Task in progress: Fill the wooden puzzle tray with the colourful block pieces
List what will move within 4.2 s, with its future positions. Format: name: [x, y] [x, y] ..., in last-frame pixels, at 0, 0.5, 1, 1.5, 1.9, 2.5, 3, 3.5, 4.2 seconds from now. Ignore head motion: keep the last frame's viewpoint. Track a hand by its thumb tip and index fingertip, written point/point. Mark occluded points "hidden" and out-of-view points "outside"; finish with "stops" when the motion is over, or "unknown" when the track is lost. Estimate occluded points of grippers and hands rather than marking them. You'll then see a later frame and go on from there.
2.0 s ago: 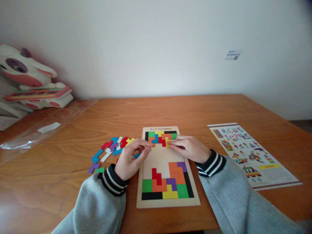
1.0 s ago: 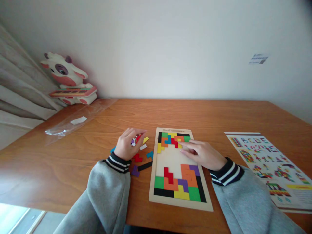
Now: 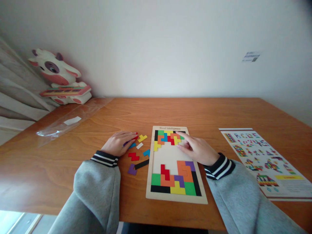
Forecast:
red Z-shaped block: [136, 137] [136, 137] [136, 139] [164, 154] [170, 155] [170, 152] [181, 133] [176, 140] [169, 144]
left hand: [135, 141]/[139, 137] [135, 141]/[137, 137] [138, 143]/[137, 132] [161, 164]/[165, 152] [161, 162]/[163, 157] [159, 160]/[162, 157] [157, 155]/[160, 154] [157, 157]/[161, 156] [157, 157]/[160, 157]
right hand: [179, 145]/[175, 132] [179, 145]/[174, 133] [179, 145]/[174, 133] [167, 156]/[162, 146] [169, 157]/[167, 149] [169, 155]/[167, 146] [184, 134]/[187, 130] [177, 141]/[175, 137] [174, 148]/[170, 150]

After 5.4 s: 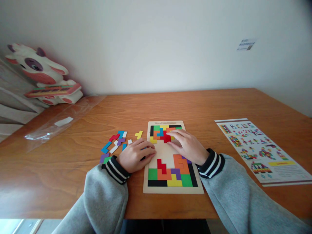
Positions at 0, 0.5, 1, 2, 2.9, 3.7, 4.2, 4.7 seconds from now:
blue Z-shaped block: hidden hidden [143, 150] [143, 150] [139, 145] [138, 146] [140, 146] [136, 154]
blue L-shaped block: [124, 146] [124, 146] [124, 146] [124, 146] hidden [117, 148] [115, 149] [120, 149]
left hand: [154, 154]/[157, 154] [154, 153]/[157, 153] [130, 139]/[129, 131] [141, 156]/[135, 133] [137, 139]/[138, 130] [129, 149]/[129, 144] [131, 149]/[133, 145] [132, 149]/[133, 144]
right hand: [169, 142]/[165, 135] [170, 141]/[165, 135] [171, 141]/[167, 138] [174, 136]/[172, 128] [181, 131]/[180, 125] [174, 135]/[172, 132] [143, 145]/[145, 143] [139, 153]/[140, 153]

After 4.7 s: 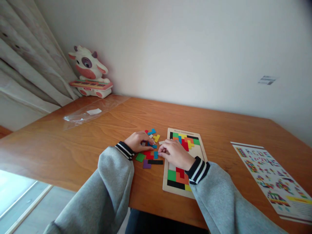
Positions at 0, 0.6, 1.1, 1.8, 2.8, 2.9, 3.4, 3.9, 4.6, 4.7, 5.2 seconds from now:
blue Z-shaped block: [156, 155] [158, 153] [159, 151] [158, 149] [170, 142] [182, 140] [206, 140] [210, 140] [212, 138] [210, 137] [209, 139]
blue L-shaped block: [153, 146] [156, 145] [152, 144] hidden [159, 145] [159, 142] [175, 141] stops
left hand: [153, 149]/[154, 145] [155, 147]/[156, 143] [154, 148]/[156, 145] [152, 146]/[154, 138] [156, 144]/[157, 143] [157, 141]/[156, 139] [172, 142]/[171, 139] [174, 142]/[172, 138] [172, 139]/[169, 132] [172, 138]/[169, 132] [173, 140]/[171, 133]
right hand: [158, 154]/[160, 154] [155, 157]/[158, 150] [156, 155]/[156, 149] [154, 151]/[153, 149] [166, 143]/[168, 143] [178, 140]/[181, 142] [208, 141]/[206, 138] [212, 141]/[210, 139] [213, 139]/[210, 132] [212, 140]/[208, 136] [209, 141]/[209, 136]

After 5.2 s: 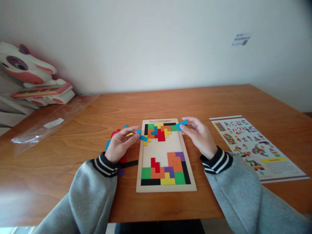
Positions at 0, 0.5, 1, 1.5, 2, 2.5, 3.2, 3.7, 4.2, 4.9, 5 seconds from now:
blue Z-shaped block: [182, 124] [179, 132] [176, 135] stops
blue L-shaped block: [142, 136] [143, 137] [145, 137] [145, 138] [145, 136] [145, 136] [141, 133] [145, 151] [153, 155] [156, 152] [156, 151]
left hand: [140, 136]/[139, 129] [141, 137]/[139, 133] [141, 137]/[140, 133] [142, 138]/[141, 134] [142, 138]/[140, 134] [142, 139]/[141, 134] [139, 134]/[140, 131] [142, 152]/[148, 152] [146, 161]/[152, 157] [148, 158]/[158, 151] [148, 157]/[158, 153]
right hand: [180, 127]/[182, 120] [176, 134]/[175, 132] [176, 141]/[171, 137] [178, 139]/[172, 137] [178, 139]/[173, 133] [179, 137]/[175, 132] [179, 134]/[177, 130] [179, 134]/[177, 130] [179, 135]/[176, 131] [161, 159]/[156, 157] [161, 159]/[156, 157]

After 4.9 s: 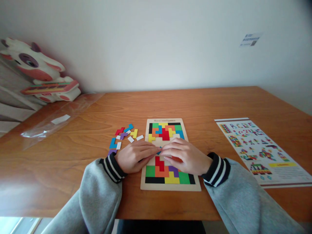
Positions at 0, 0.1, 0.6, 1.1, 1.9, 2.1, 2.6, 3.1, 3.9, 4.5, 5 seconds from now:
blue L-shaped block: [159, 151] [159, 150] [157, 152] [154, 155] [150, 161] stops
black straight block: [134, 162] [134, 162] [134, 162] [134, 162] [134, 162] [134, 162] [134, 162] [134, 162] [139, 155] stops
green square block: hidden hidden hidden hidden hidden hidden [116, 164] [116, 164] [117, 157] [118, 152] [118, 152]
purple puzzle block: [125, 170] [125, 170] [125, 170] [125, 170] [125, 170] [125, 170] [125, 170] [125, 170] [128, 144] [130, 149] [130, 149]
red Z-shaped block: [127, 157] [127, 157] [127, 157] [127, 157] [127, 157] [127, 157] [127, 157] [127, 157] [123, 142] stops
left hand: [152, 156]/[163, 150] [152, 156]/[162, 152] [150, 156]/[160, 153] [150, 155]/[157, 153] [152, 157]/[155, 157] [140, 142]/[146, 139] [111, 134]/[119, 136] [115, 170]/[118, 134] [129, 147]/[129, 131] [127, 138]/[130, 130] [121, 138]/[124, 132]
right hand: [165, 159]/[160, 156] [166, 158]/[160, 156] [166, 158]/[159, 156] [164, 163]/[157, 159] [169, 150]/[164, 150] [172, 144]/[167, 144] [181, 137]/[177, 140] [190, 132]/[185, 132] [189, 134]/[185, 134] [184, 131]/[181, 131] [186, 129]/[183, 130]

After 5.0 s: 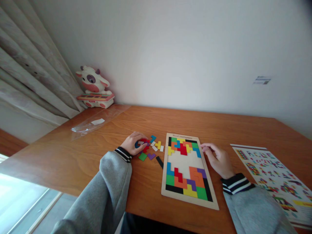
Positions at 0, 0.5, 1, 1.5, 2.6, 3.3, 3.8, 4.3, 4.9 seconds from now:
black straight block: [160, 162] [160, 162] [160, 162] [160, 162] [154, 167] [186, 154] [189, 156] [194, 162] [196, 165]
left hand: [147, 145]/[149, 140] [148, 159]/[151, 139] [153, 162]/[156, 155] [154, 155]/[158, 151] [150, 168]/[153, 165] [183, 153]/[182, 152] [185, 157]/[186, 156] [178, 151]/[182, 149] [164, 144]/[169, 141]
right hand: [204, 147]/[201, 147] [207, 148]/[203, 148] [204, 144]/[201, 144] [209, 143]/[206, 143] [208, 144]/[203, 144] [199, 151]/[196, 148] [192, 160]/[189, 159] [197, 162]/[194, 162] [200, 163]/[197, 164]

